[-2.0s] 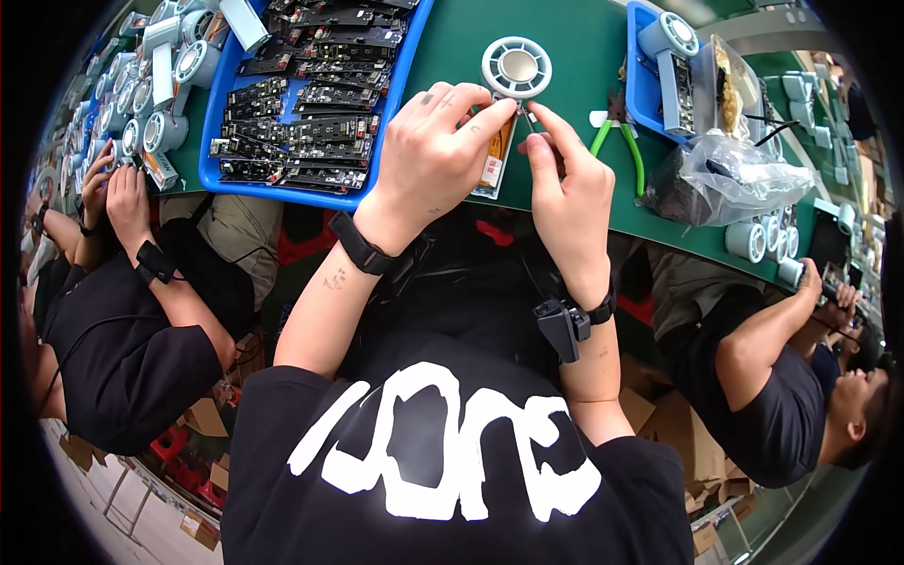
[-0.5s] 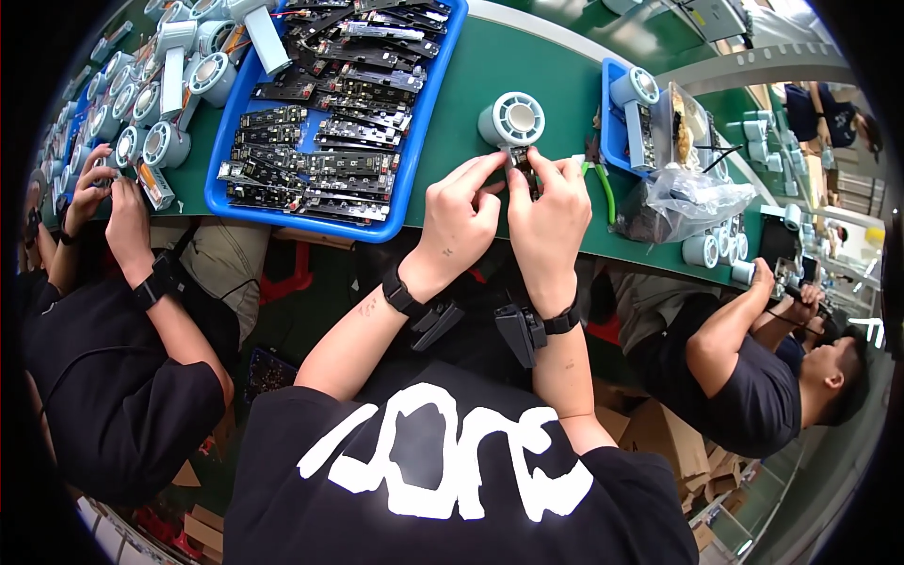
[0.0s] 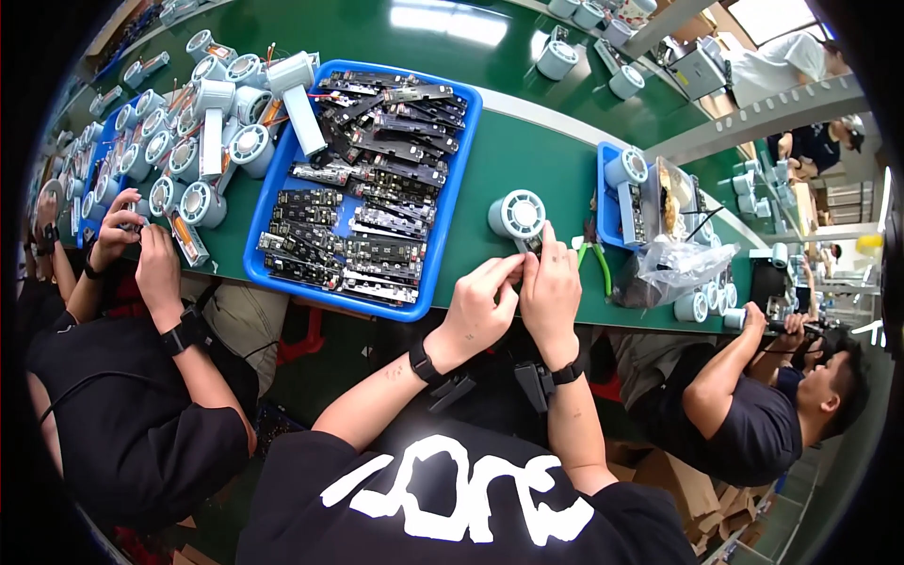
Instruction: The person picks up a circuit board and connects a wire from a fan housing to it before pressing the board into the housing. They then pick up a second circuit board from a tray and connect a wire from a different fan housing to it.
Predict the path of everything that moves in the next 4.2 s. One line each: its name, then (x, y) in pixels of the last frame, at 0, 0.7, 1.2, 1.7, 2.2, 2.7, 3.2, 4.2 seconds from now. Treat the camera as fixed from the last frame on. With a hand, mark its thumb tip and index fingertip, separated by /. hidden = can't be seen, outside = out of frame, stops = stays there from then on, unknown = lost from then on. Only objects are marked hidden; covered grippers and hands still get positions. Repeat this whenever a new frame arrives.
light blue fan housing: (524, 234) (514, 90) (513, 25) (480, 19) stops
light blue fan housing: hidden hidden hidden hidden (281, 30) (302, 21) (474, 66) (527, 213)
left hand: (506, 281)/(523, 259) (534, 286)/(532, 281) (538, 274)/(525, 282) (538, 281)/(528, 282) (537, 287)/(526, 281) (520, 265)/(505, 233) (535, 361)/(535, 336) (396, 192)/(377, 177)
right hand: (527, 254)/(544, 228) (536, 120)/(551, 103) (523, 44)/(544, 41) (422, 45)/(424, 36) (339, 31)/(346, 27) (318, 37)/(335, 25) (508, 115)/(520, 133) (514, 263)/(535, 262)

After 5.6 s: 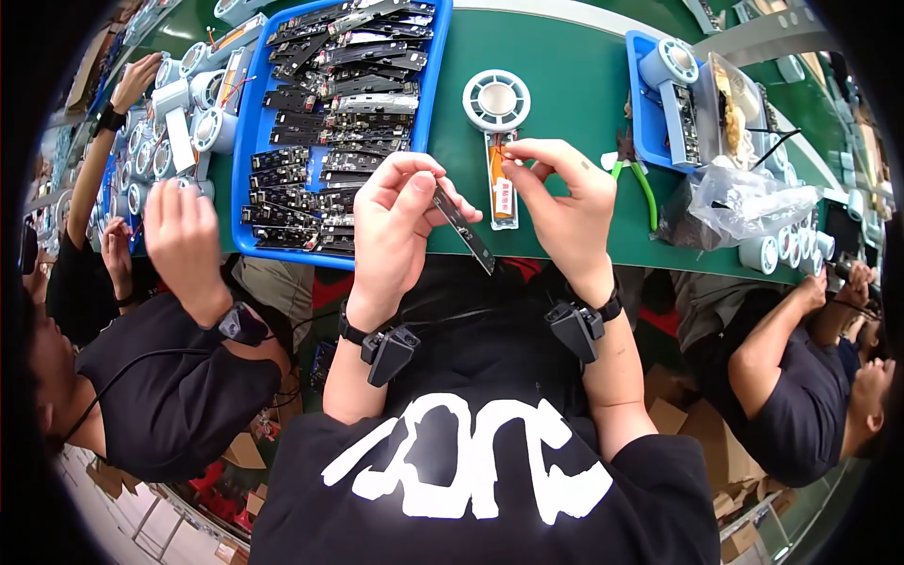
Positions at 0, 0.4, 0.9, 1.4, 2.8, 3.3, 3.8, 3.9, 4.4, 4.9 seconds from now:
black circuit board: (462, 230) (447, 232) (459, 226) (463, 212) hidden hidden (479, 182) (481, 184) (479, 186) (531, 232)
left hand: (412, 171)/(437, 169) (442, 181)/(462, 171) (454, 182)/(469, 157) (447, 174)/(461, 152) (456, 173)/(467, 157) (496, 179)/(498, 154) (475, 184)/(481, 154) (477, 185)/(484, 155) (485, 191)/(486, 155) (494, 229)/(526, 195)
right hand: (506, 170)/(505, 148) (504, 189)/(493, 171) (489, 173)/(486, 159) (485, 167)/(491, 164) (490, 175)/(486, 163) (512, 173)/(506, 163) (496, 174)/(493, 162) (497, 174)/(494, 162) (506, 170)/(499, 151) (514, 233)/(538, 175)

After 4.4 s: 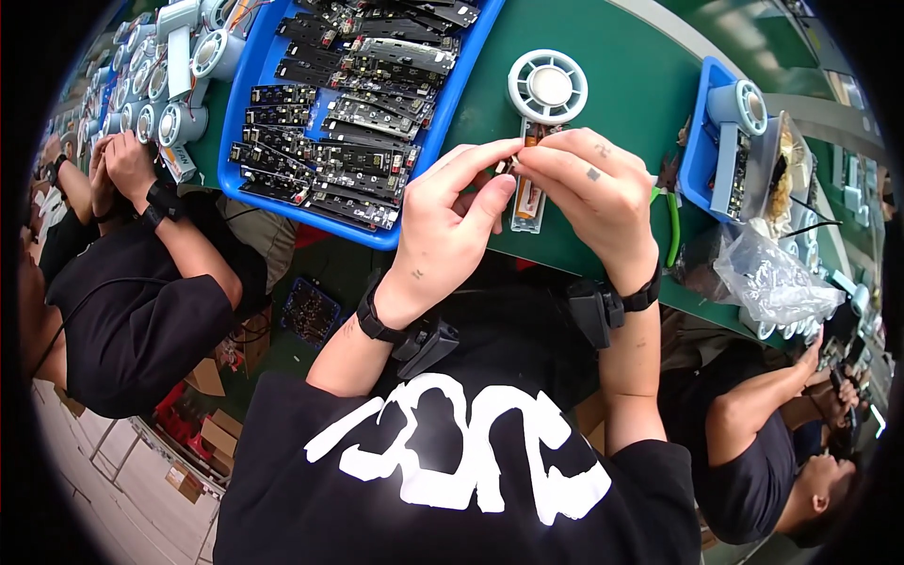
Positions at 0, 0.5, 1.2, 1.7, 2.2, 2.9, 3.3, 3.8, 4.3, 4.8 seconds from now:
black circuit board: (501, 174) (547, 240) (590, 215) (601, 211) (602, 210) (597, 214) (595, 209) (594, 206) (588, 197) (593, 188)
left hand: (507, 181)/(518, 141) (507, 228)/(553, 199) (523, 191)/(545, 180) (532, 152)/(538, 142) (567, 154)/(576, 145) (570, 165)/(582, 154) (571, 165)/(583, 157) (575, 168)/(582, 163) (574, 173)/(579, 165) (574, 182)/(580, 170)
right hand: (536, 164)/(536, 143) (527, 235)/(571, 180) (589, 205)/(590, 153) (600, 199)/(597, 145) (605, 195)/(597, 147) (600, 205)/(596, 151) (587, 207)/(600, 154) (580, 209)/(595, 159) (577, 200)/(589, 153) (589, 200)/(594, 160)

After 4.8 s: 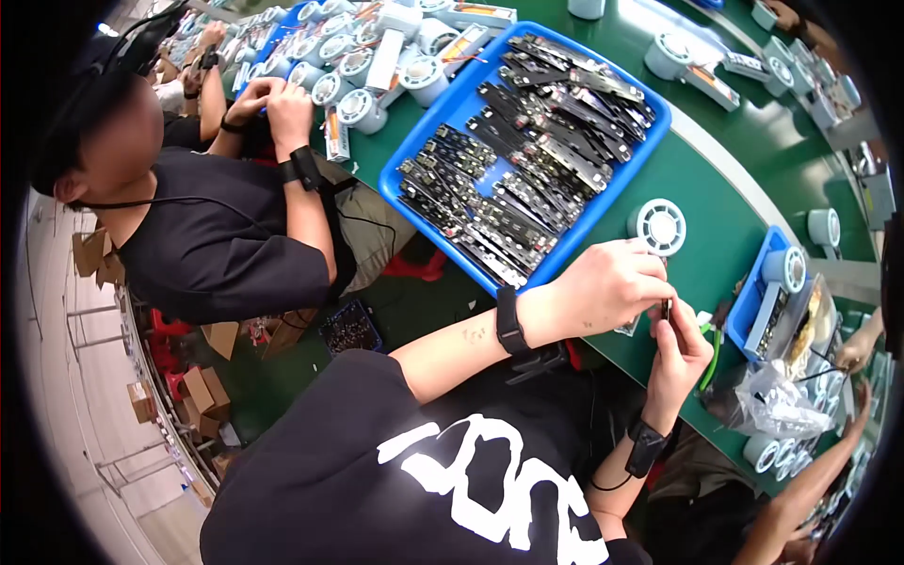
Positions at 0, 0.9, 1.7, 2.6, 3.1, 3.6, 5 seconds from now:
black circuit board: (665, 314) (671, 297) (695, 270) (688, 287) (684, 294) hidden (681, 320)
left hand: (657, 303)/(664, 295) (627, 295)/(634, 280) (627, 265)/(635, 262) (633, 249)/(634, 238) (624, 249)/(622, 239) (621, 264)/(628, 251) (671, 302)/(660, 290)
right hand: (659, 323)/(672, 292) (660, 301)/(678, 263) (686, 273)/(693, 245) (686, 289)/(694, 263) (684, 289)/(694, 263) unknown

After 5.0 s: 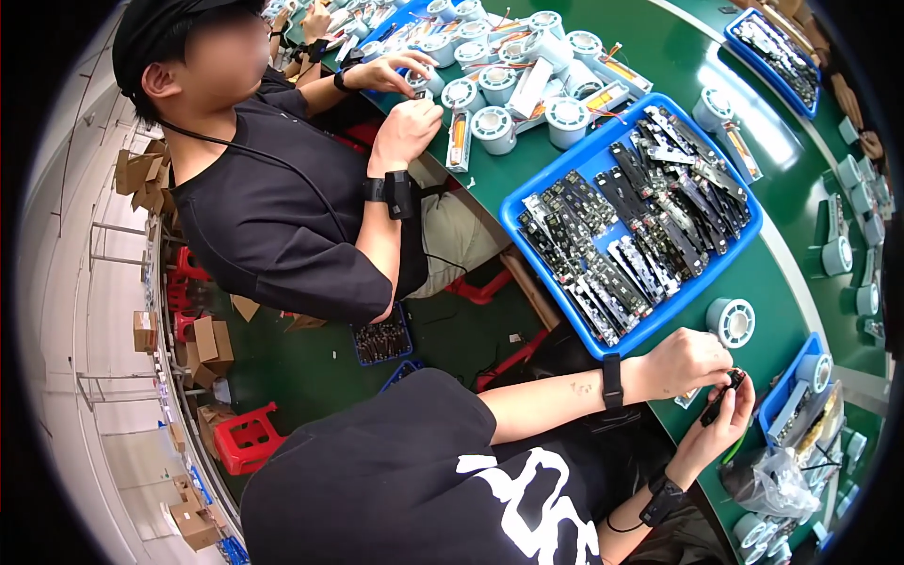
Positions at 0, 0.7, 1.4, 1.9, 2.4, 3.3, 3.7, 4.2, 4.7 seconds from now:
black circuit board: (720, 398) (713, 381) (713, 380) (714, 378) (715, 380) (729, 398) (722, 391) (714, 382) (711, 382)
left hand: (723, 383)/(717, 371) (702, 351)/(712, 347) (708, 365)/(721, 362) (708, 362)/(720, 360) (709, 363)/(722, 351) (714, 375)/(720, 367) (708, 366)/(716, 361) stops
right hand: (731, 391)/(742, 372) (718, 373)/(731, 355) (711, 384)/(723, 367) (709, 383)/(723, 366) (710, 385)/(723, 367) (721, 393)/(734, 377) unknown

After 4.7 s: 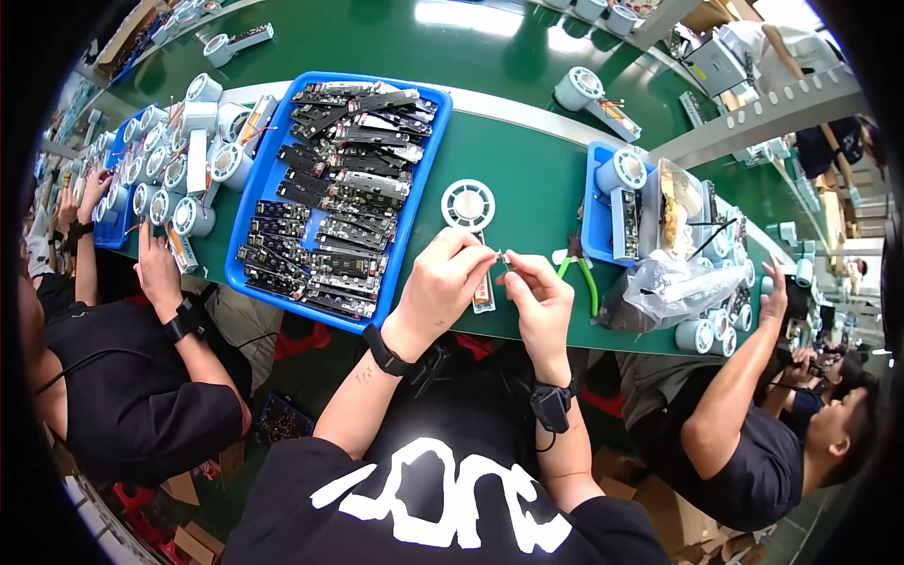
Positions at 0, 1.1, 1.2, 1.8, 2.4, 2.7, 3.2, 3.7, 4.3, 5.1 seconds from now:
black circuit board: (508, 267) (535, 251) (539, 255) (536, 287) (525, 275) (521, 273) (507, 249) (499, 244) stops
light blue fan housing: (592, 100) (592, 100) (592, 100) (621, 82) (531, 175) stops
left hand: (486, 262)/(486, 253) (500, 259)/(502, 248) (496, 257)/(499, 246) (511, 269)/(513, 264) (485, 259)/(485, 244) (481, 261)/(479, 238) (467, 257)/(465, 236) (473, 248)/(469, 232) (468, 242)/(464, 231) (470, 245)/(464, 237)
right hand: (507, 275)/(505, 252) (554, 201)/(540, 164) (590, 132)/(581, 90) (620, 67)/(627, 57) (507, 188)/(521, 148) (511, 286)/(517, 254) (509, 251)/(498, 235) (502, 249)/(495, 232) (499, 252)/(495, 230) (499, 256)/(495, 230)

